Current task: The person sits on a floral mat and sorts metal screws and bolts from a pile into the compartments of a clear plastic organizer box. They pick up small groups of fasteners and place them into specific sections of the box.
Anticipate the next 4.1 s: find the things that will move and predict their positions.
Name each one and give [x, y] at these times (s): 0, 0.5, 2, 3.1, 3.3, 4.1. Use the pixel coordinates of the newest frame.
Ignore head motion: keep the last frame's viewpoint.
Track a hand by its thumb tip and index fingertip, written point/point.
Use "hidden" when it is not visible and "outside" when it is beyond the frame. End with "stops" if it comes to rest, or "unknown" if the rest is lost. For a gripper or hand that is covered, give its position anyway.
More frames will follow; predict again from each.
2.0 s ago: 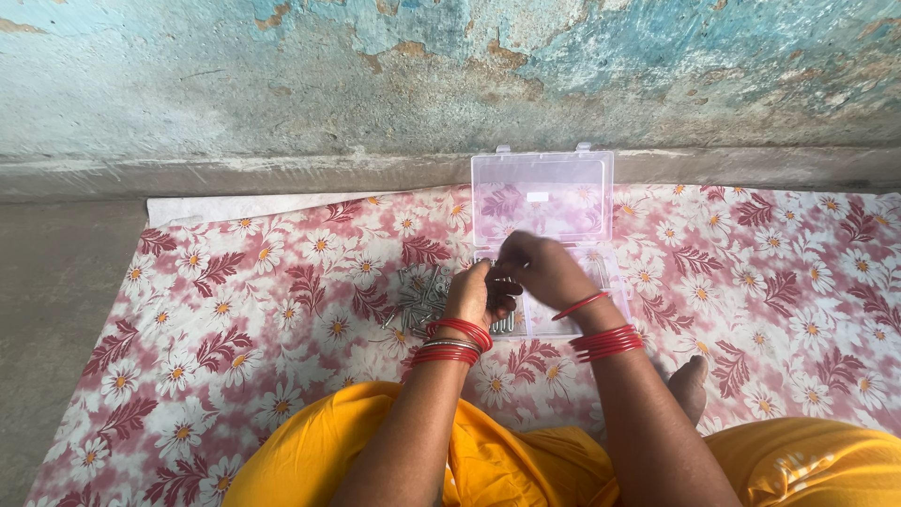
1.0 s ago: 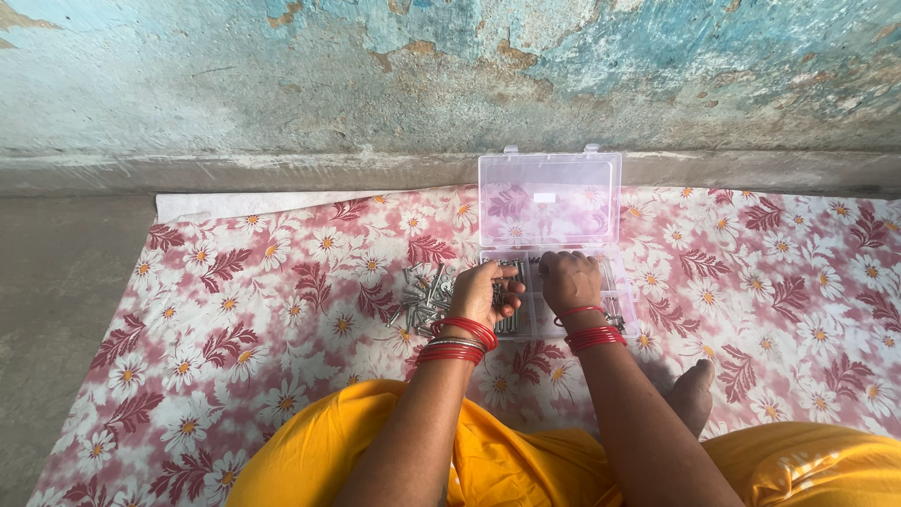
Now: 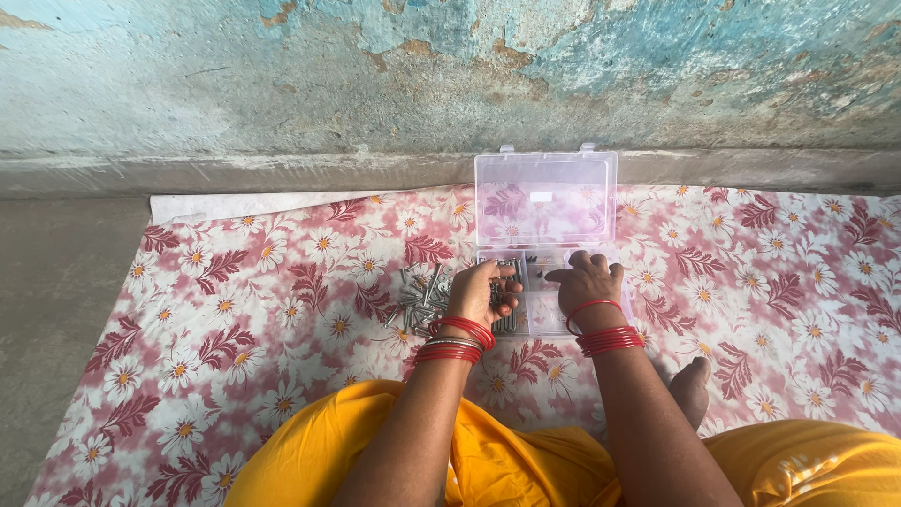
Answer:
handful of small dark screws: [497, 293] [497, 292] [478, 277] stops
left hand: [493, 265]/[510, 273] [489, 262]/[509, 272] [470, 249]/[489, 255] stops
right hand: [570, 283]/[547, 277] [568, 279]/[548, 271] [558, 277]/[541, 257] [560, 276]/[545, 259] [560, 277]/[545, 259] [563, 253]/[554, 249]

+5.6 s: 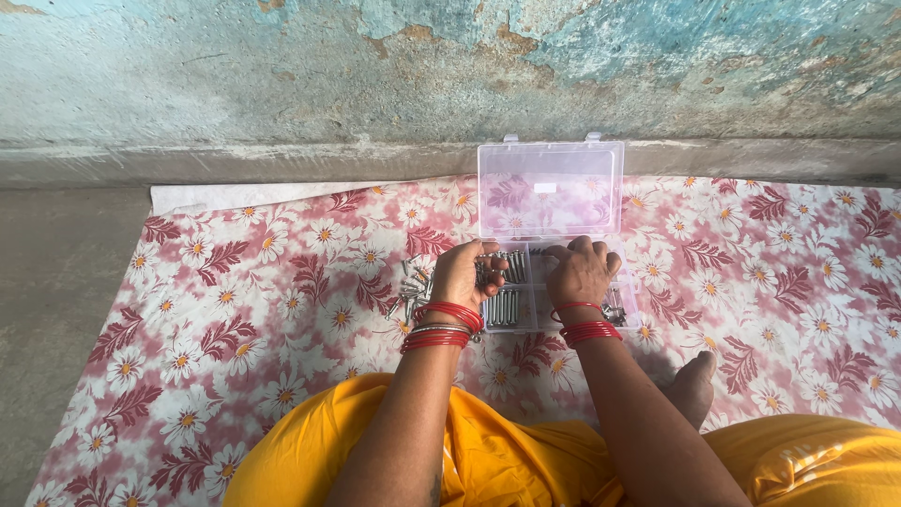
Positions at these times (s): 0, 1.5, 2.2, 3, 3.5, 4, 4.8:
right hand: [551, 259]/[547, 252] [537, 264]/[544, 262] [560, 251]/[565, 251] [537, 263]/[537, 260] [563, 266]/[549, 265] [555, 274]/[535, 268] [557, 272]/[534, 259]

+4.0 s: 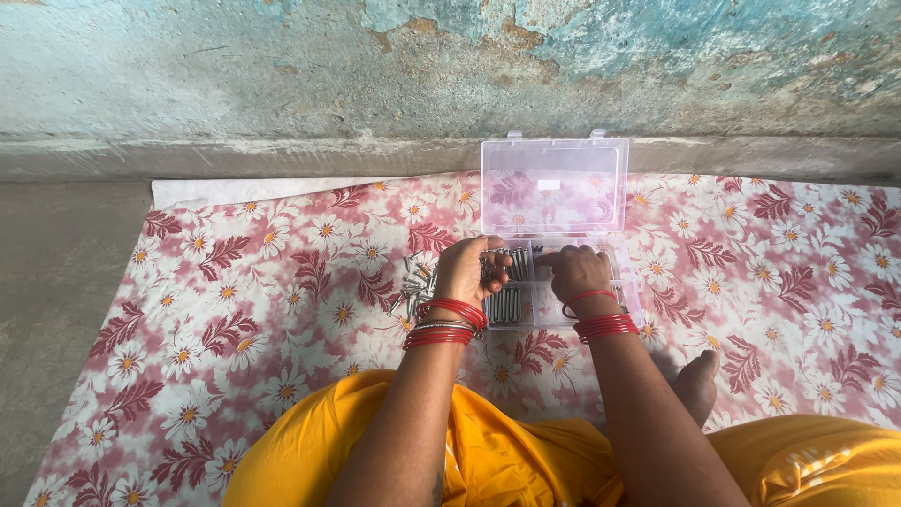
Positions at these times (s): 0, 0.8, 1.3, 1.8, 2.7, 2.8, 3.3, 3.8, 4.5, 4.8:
right hand: [558, 271]/[538, 265] [560, 269]/[537, 255] [524, 252]/[515, 242] [497, 271]/[493, 262] [547, 254]/[544, 255] [546, 255]/[544, 256] [550, 260]/[550, 256] [566, 276]/[542, 269] [561, 270]/[540, 261] [562, 270]/[541, 257]

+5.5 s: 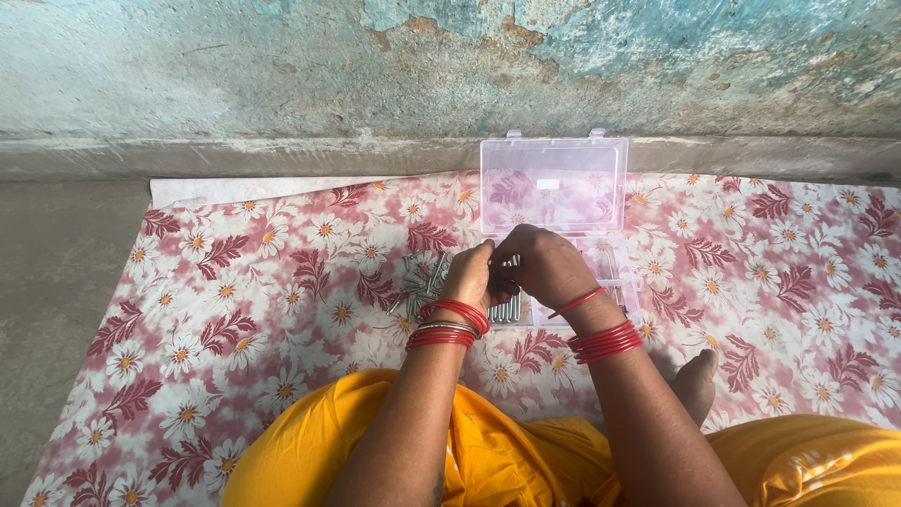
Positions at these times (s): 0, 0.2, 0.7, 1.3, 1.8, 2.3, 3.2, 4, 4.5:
small dark screw: [504, 263] [505, 262] [508, 265] [550, 242] [545, 260] [544, 262] [541, 261] [539, 256] hidden
right hand: [502, 270]/[500, 257] [506, 269]/[504, 257] [506, 271]/[501, 258] [552, 243]/[551, 236] [547, 258]/[550, 256] [551, 265]/[547, 260] [563, 265]/[546, 262] [557, 261]/[546, 255] [557, 261]/[542, 258]

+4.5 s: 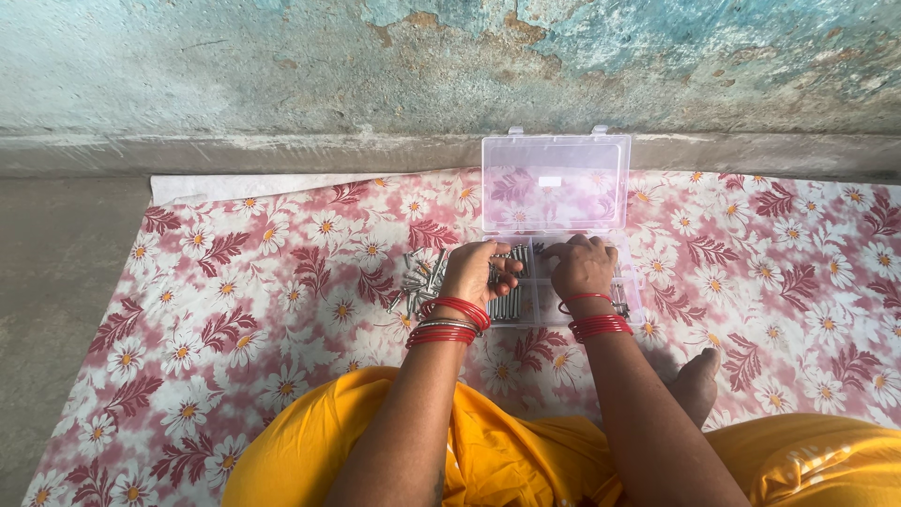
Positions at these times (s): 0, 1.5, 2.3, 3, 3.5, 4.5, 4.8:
handful of small dark screws: [497, 270] [529, 301] hidden hidden hidden hidden hidden
small dark screw: hidden hidden hidden [544, 284] [542, 271] [547, 250] [545, 251]
left hand: [495, 247]/[506, 250] [526, 276]/[543, 278] [538, 296]/[544, 296] [534, 283]/[537, 282] [526, 285]/[528, 286] [532, 302]/[537, 302] [531, 304]/[537, 302]
right hand: [558, 259]/[544, 256] [554, 285]/[549, 276] [557, 297]/[553, 292] [552, 281]/[547, 274] [550, 270]/[547, 264] [554, 251]/[549, 250] [550, 251]/[544, 251]

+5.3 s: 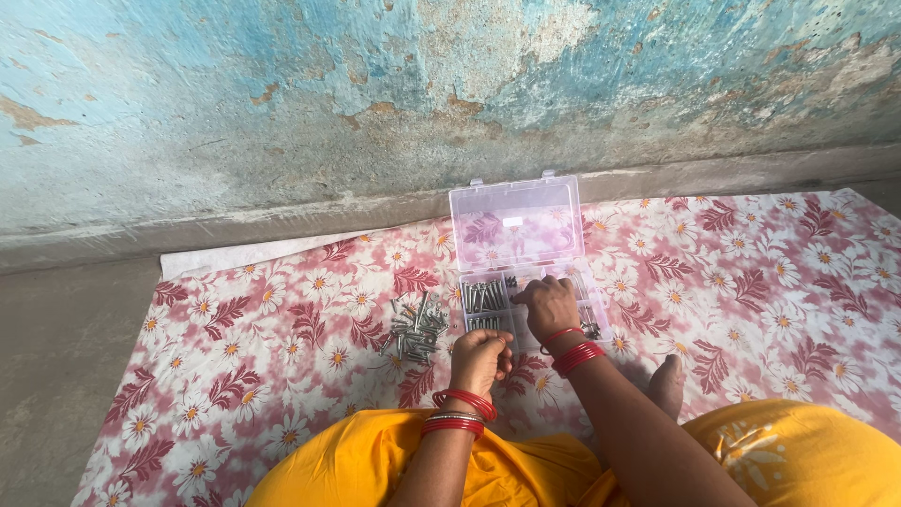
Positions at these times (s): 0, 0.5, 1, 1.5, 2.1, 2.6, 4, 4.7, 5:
small dark screw: hidden hidden hidden hidden hidden [471, 333] [516, 297] stops
left hand: [501, 340]/[507, 340] [502, 340]/[509, 340] [503, 341]/[510, 340] [493, 345]/[505, 333] [461, 315]/[484, 319] [445, 308]/[481, 312] [469, 317]/[488, 321] [476, 319]/[492, 323] [477, 319]/[493, 322]
right hand: [534, 302]/[517, 303] [531, 302]/[514, 300] [527, 299]/[512, 292] [533, 287]/[518, 287] [483, 330]/[475, 321] [469, 336]/[465, 328] [530, 287]/[522, 285] [537, 307]/[518, 300] [537, 307]/[516, 298]

